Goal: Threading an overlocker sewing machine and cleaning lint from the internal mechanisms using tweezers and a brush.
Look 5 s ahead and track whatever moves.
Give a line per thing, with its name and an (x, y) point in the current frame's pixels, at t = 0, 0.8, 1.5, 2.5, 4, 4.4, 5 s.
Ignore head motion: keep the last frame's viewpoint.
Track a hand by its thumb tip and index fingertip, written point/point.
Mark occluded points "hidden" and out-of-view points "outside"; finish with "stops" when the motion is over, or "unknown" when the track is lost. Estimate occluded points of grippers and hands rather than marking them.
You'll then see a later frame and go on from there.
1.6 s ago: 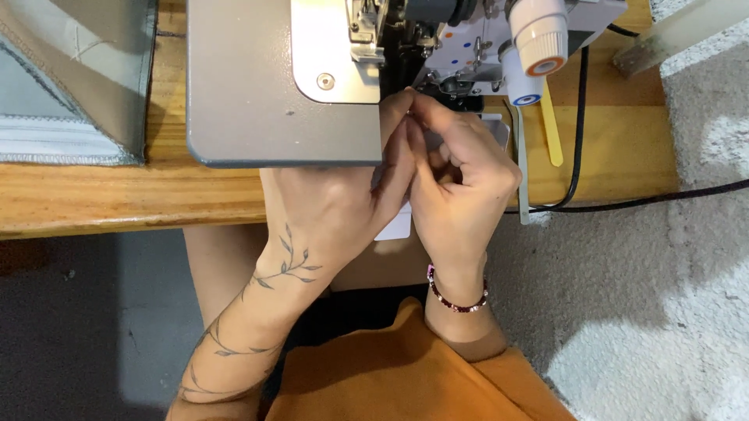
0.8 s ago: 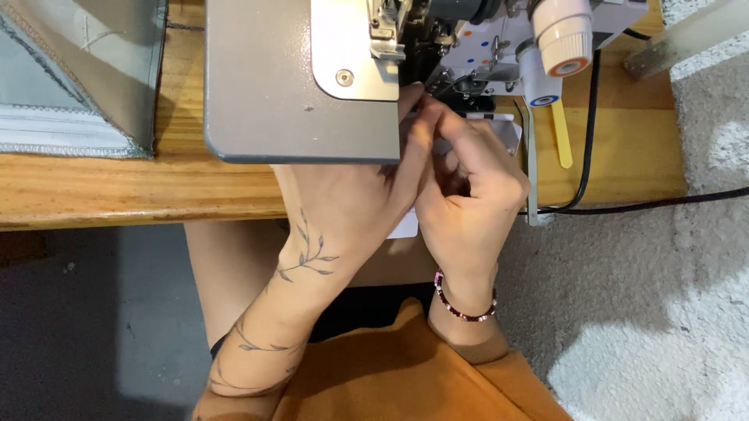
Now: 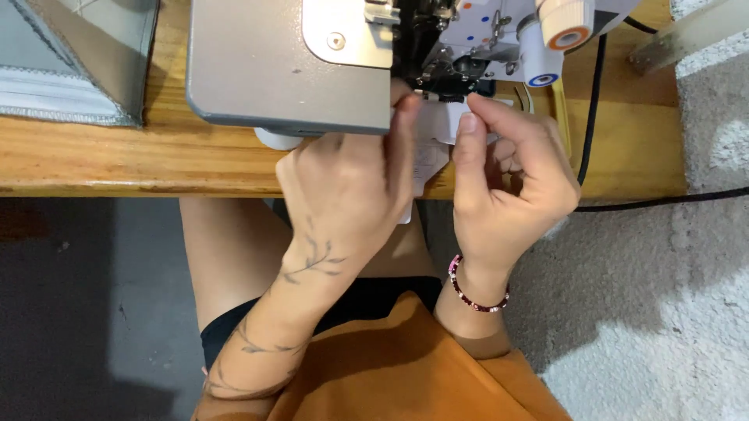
left hand: (410, 103)/(401, 97) (442, 111)/(407, 84) (414, 93)/(432, 70) (387, 80)/(422, 52) (386, 129)/(416, 114) (431, 133)/(459, 86) (393, 126)/(419, 128)
right hand: (473, 113)/(477, 100) (463, 114)/(466, 106) (456, 123)/(458, 114) (472, 48)/(474, 76) (468, 45)/(476, 72) (476, 56)/(480, 89) (466, 115)/(483, 109)

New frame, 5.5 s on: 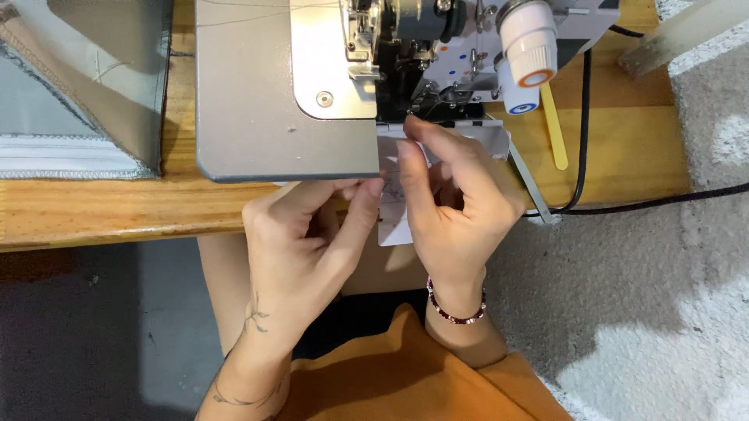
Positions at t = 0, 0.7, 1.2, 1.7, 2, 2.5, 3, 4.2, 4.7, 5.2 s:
thin sewing thread: hidden (361, 188) (401, 175) (374, 216) (350, 234) (395, 242) (414, 227) (384, 195) (408, 217) (422, 216)
left hand: (371, 185)/(367, 203) (330, 227)/(333, 225) (383, 247)/(391, 244) (358, 273)/(371, 267) (338, 266)/(348, 267) (380, 282)/(390, 283) (397, 287)/(406, 281) (333, 264)/(355, 258) (387, 259)/(399, 255) (410, 271)/(418, 259)
right hand: (411, 141)/(415, 124) (408, 147)/(404, 141) (420, 134)/(425, 85) (411, 157)/(416, 117) (530, 172)/(542, 162) (437, 147)/(439, 145) (432, 105)/(445, 113) (447, 88)/(453, 108) (448, 82)/(458, 103) (443, 77)/(454, 106)

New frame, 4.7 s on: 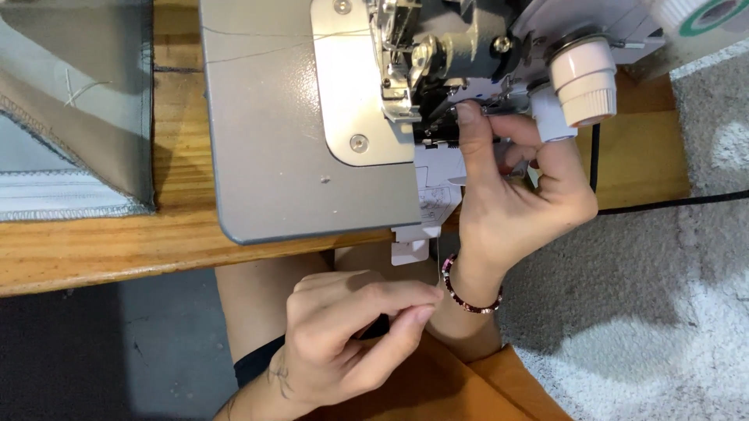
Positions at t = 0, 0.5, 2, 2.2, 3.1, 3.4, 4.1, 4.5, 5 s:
thin sewing thread: (440, 251) (453, 248) hidden hidden (451, 255) (439, 271) (419, 255) (397, 219) (388, 255)
left hand: (425, 302)/(436, 295) (444, 307)/(451, 294) (446, 135)/(441, 119) (455, 128)/(439, 127) (448, 275)/(451, 267) (431, 303)/(439, 293) (400, 323)/(409, 304) (351, 290)/(363, 268) (299, 399)/(325, 364)
right hand: (476, 104)/(484, 125) (471, 99)/(481, 127) (475, 106)/(486, 132) (479, 112)/(486, 138) (455, 209)/(444, 201) (436, 222)/(432, 211) (427, 228)/(424, 221) (432, 224)/(428, 225) (544, 184)/(565, 167)

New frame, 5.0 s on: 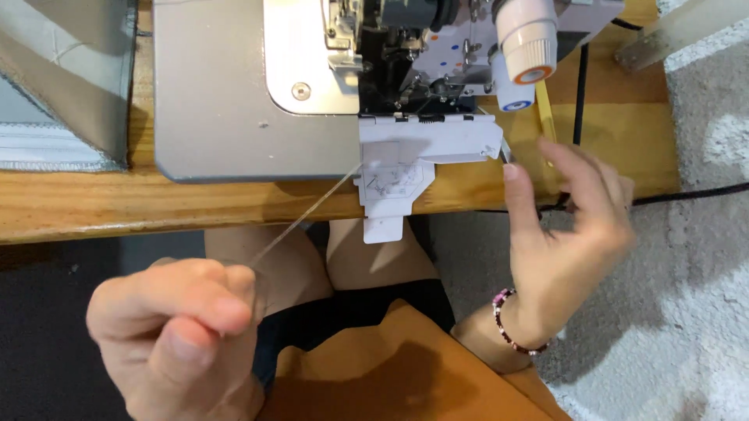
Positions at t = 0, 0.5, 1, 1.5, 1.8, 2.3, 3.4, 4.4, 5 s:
metal tweezers: (507, 153) (608, 197) (442, 341) (511, 319) (575, 261) (549, 273) (506, 168) stops
yellow cleaning brush: (545, 115) (545, 115) (545, 115) (545, 115) (545, 115) (545, 115) (585, 112) (475, 154) (431, 161)
thin sewing thread: (316, 205) (332, 192) (328, 185) (414, 284) hidden hidden (481, 351) hidden hidden
left hand: (197, 329)/(243, 308) (309, 246)/(348, 258) (320, 248)/(361, 246) (404, 371)/(379, 350) (438, 321)/(427, 254) (451, 316)/(468, 301) (465, 330)/(476, 333) (410, 306)/(423, 304) (415, 315)/(427, 311)
right hand: (511, 163)/(533, 146) (599, 210)/(598, 203) (371, 316)/(382, 310) (445, 296)/(448, 299) (502, 245)/(504, 254) (512, 255)/(495, 253) (594, 126)/(591, 101) (488, 156)/(489, 147) (426, 177)/(428, 155)

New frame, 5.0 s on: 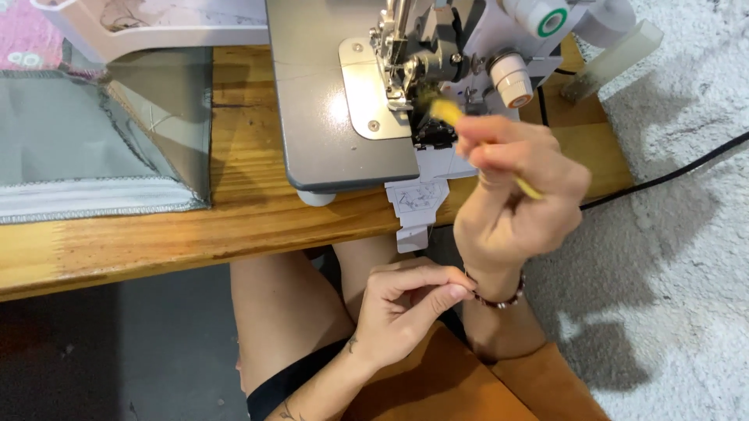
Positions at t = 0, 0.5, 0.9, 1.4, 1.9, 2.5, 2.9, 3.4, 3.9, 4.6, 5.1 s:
metal tweezers: (510, 171) (510, 171) (510, 171) (510, 171) (510, 171) (570, 176) (601, 236) (561, 238) (546, 244) (549, 269) (541, 179)
yellow cleaning brush: (486, 146) (486, 149) (484, 142) (580, 143) (524, 146) stops
left hand: (465, 288)/(472, 285) (464, 290)/(470, 288) (471, 284)/(478, 283) (482, 260)/(491, 258) (480, 239)/(488, 232) (435, 216)/(449, 203) (447, 210)/(462, 202) (444, 211)/(454, 196) (468, 232)/(440, 185) (445, 218)/(452, 208) (426, 222)/(418, 197)
right hand: (488, 152)/(477, 148) (493, 151)/(480, 151) (494, 154)/(484, 142) (583, 151)/(575, 144) (514, 176)/(521, 167) (576, 190)/(587, 193) (626, 257)/(622, 248) (551, 245)/(585, 244) (532, 252)/(575, 265) (536, 273)/(576, 288) (535, 182)/(550, 193)

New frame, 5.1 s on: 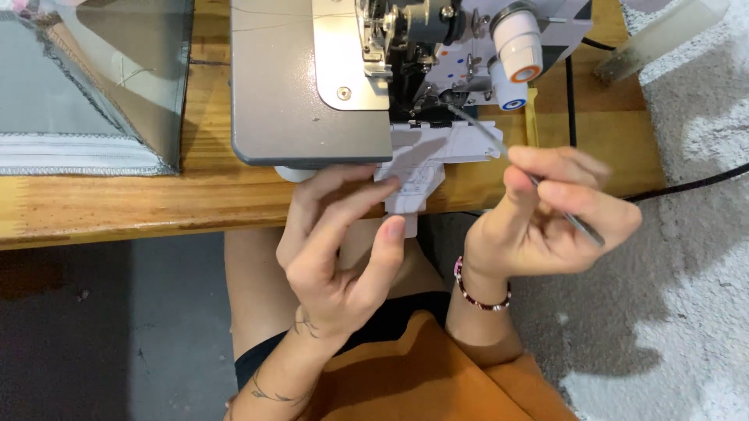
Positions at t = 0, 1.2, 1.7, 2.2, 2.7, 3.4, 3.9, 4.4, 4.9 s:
metal tweezers: (529, 175) (502, 122) (497, 136) (458, 121) (451, 163) (460, 144) (450, 127) (487, 126) (478, 123)
thin sewing thread: hidden (425, 133) (436, 132) hidden hidden hidden hidden (441, 135) (440, 136)
left hand: (393, 214)/(390, 183) (383, 186)/(390, 180) (381, 187)/(387, 180) (376, 190)/(380, 183) (371, 183)/(379, 173) (384, 167)/(385, 167) stops
right hand: (525, 178)/(544, 192) (500, 124)/(527, 140) (492, 143)/(525, 158) (455, 119)/(479, 135) (446, 161)/(480, 179) (471, 137)/(479, 160) (466, 115)/(455, 135) (494, 124)/(502, 140) (483, 121)/(492, 135)

